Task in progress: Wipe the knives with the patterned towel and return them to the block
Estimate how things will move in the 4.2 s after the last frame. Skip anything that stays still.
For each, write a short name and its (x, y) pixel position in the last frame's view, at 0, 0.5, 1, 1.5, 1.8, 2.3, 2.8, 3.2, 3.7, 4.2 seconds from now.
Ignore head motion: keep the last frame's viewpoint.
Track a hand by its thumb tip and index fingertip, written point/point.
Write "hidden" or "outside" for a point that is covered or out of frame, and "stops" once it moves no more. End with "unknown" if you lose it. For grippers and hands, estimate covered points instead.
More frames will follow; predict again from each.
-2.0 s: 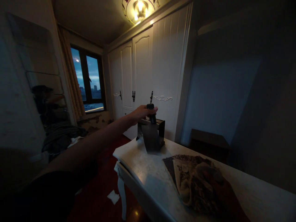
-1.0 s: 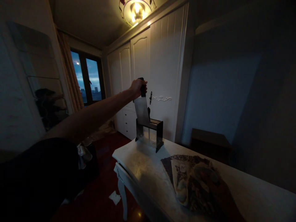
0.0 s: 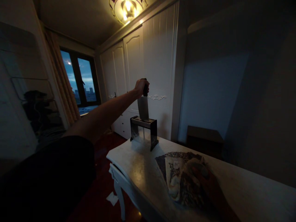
black-handled cleaver: (143, 104) (145, 105) (145, 105) (145, 107) (145, 108) (145, 112) (146, 115) (148, 115) stops
left hand: (149, 84)/(147, 82) (151, 85)/(149, 84) (150, 86)/(148, 85) (151, 88)/(149, 87) (151, 91)/(149, 90) (150, 97)/(148, 96) (150, 105)/(148, 104) (152, 109)/(150, 108) (153, 112)/(150, 110) (152, 112)/(150, 111)

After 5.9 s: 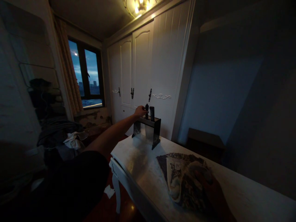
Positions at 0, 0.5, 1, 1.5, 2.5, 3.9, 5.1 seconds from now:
black-handled honing steel: (147, 113) (147, 113) (145, 97) (143, 85) (187, 150) (230, 180) (211, 168)
patterned towel: (183, 179) (183, 179) (183, 179) (183, 179) (194, 181) (188, 179) (201, 188)
left hand: (149, 113)/(147, 111) (148, 110)/(147, 110) (145, 86)/(143, 85) (137, 70)/(134, 71) (179, 145)/(178, 146) (208, 173)/(206, 176) (189, 149)/(186, 154)
right hand: (196, 170)/(197, 171) (197, 170)/(197, 169) (195, 170)/(196, 169) (196, 170)/(196, 170) (228, 171)/(206, 168) (252, 173)/(240, 169) (274, 184)/(272, 183)

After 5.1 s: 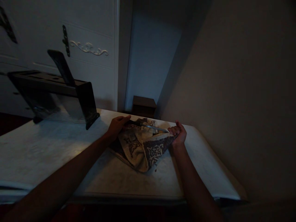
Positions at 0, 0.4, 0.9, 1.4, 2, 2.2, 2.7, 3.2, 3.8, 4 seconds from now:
black-handled honing steel: (149, 126) (147, 128) (148, 130) (151, 129) (145, 108) (143, 105) (144, 100) (157, 106) (157, 111) (159, 114)
patterned towel: (142, 144) (143, 144) (145, 145) (146, 147) (144, 146) (145, 146) (144, 143) (140, 142) (135, 143) (136, 143)
left hand: (131, 116)/(129, 122) (130, 118)/(128, 122) (135, 127)/(134, 125) (140, 132)/(138, 132) (134, 119)/(133, 126) (135, 118)/(133, 124) (135, 116)/(134, 122) (146, 129)/(147, 129) (147, 132)/(149, 134) (147, 133)/(151, 135)
right hand: (179, 122)/(178, 122) (178, 123)/(177, 123) (177, 124)/(177, 125) (176, 123)/(172, 123) (155, 129)/(157, 128) (164, 125)/(164, 130) (167, 122)/(167, 121) (164, 123)/(160, 124) (146, 133)/(145, 131) (146, 132)/(146, 129)

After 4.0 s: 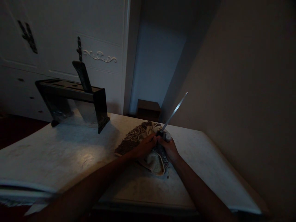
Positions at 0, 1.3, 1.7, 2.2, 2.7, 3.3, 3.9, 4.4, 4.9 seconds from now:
black-handled honing steel: (170, 118) (171, 118) (165, 121) (166, 120) (168, 116) (177, 122) (176, 122) (172, 121) (177, 120)
left hand: (159, 137)/(162, 139) (161, 145)/(164, 135) (162, 147)/(164, 137) (160, 148)/(165, 136) (149, 144)/(160, 128) (154, 141)/(162, 132) (155, 141)/(157, 135) (161, 148)/(160, 141) (155, 144)/(153, 135)
right hand: (157, 137)/(156, 134) (165, 128)/(162, 133) (167, 126)/(160, 129) (170, 128)/(159, 129) (172, 129)/(166, 129) (161, 134)/(161, 132) (166, 130)/(166, 132) (168, 128)/(162, 133) (162, 133)/(159, 133)

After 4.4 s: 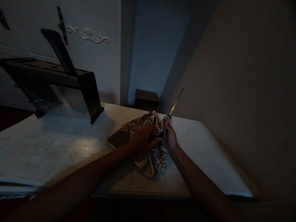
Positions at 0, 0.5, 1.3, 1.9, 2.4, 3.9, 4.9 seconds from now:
black-handled honing steel: (172, 111) (177, 109) (177, 106) (181, 112) (176, 116) (175, 111) (179, 115)
left hand: (159, 139)/(158, 131) (153, 135)/(151, 126) (153, 136)/(153, 126) (154, 134)/(155, 124) (154, 135)/(153, 127) (151, 124)/(152, 116) (153, 120)/(156, 120)
right hand: (167, 118)/(161, 123) (160, 124)/(157, 124) (152, 128)/(153, 126) (159, 122)/(158, 125) (163, 120)/(158, 125) (159, 122)/(155, 125) (161, 124)/(158, 122)

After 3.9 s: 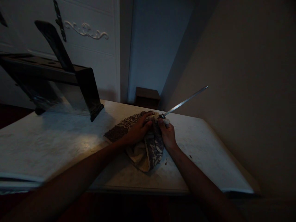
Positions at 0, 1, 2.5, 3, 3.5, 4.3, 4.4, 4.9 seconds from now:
black-handled honing steel: (175, 108) (179, 112) (170, 112) (169, 115) (166, 117) (151, 115) (148, 113) (143, 111)
patterned towel: (142, 141) (142, 142) (142, 142) (143, 141) (144, 141) (149, 139) stops
left hand: (151, 122)/(152, 113) (153, 117)/(156, 118) (150, 121)/(153, 119) (149, 116)/(153, 119) (144, 111)/(146, 116) (127, 105)/(127, 108) (124, 104)/(124, 107) (125, 101)/(126, 103)
right hand: (159, 119)/(155, 122) (161, 121)/(158, 119) (161, 119)/(159, 119) (161, 119)/(159, 118) (166, 117)/(162, 117) (180, 113)/(171, 115) (179, 113)/(170, 116) unknown

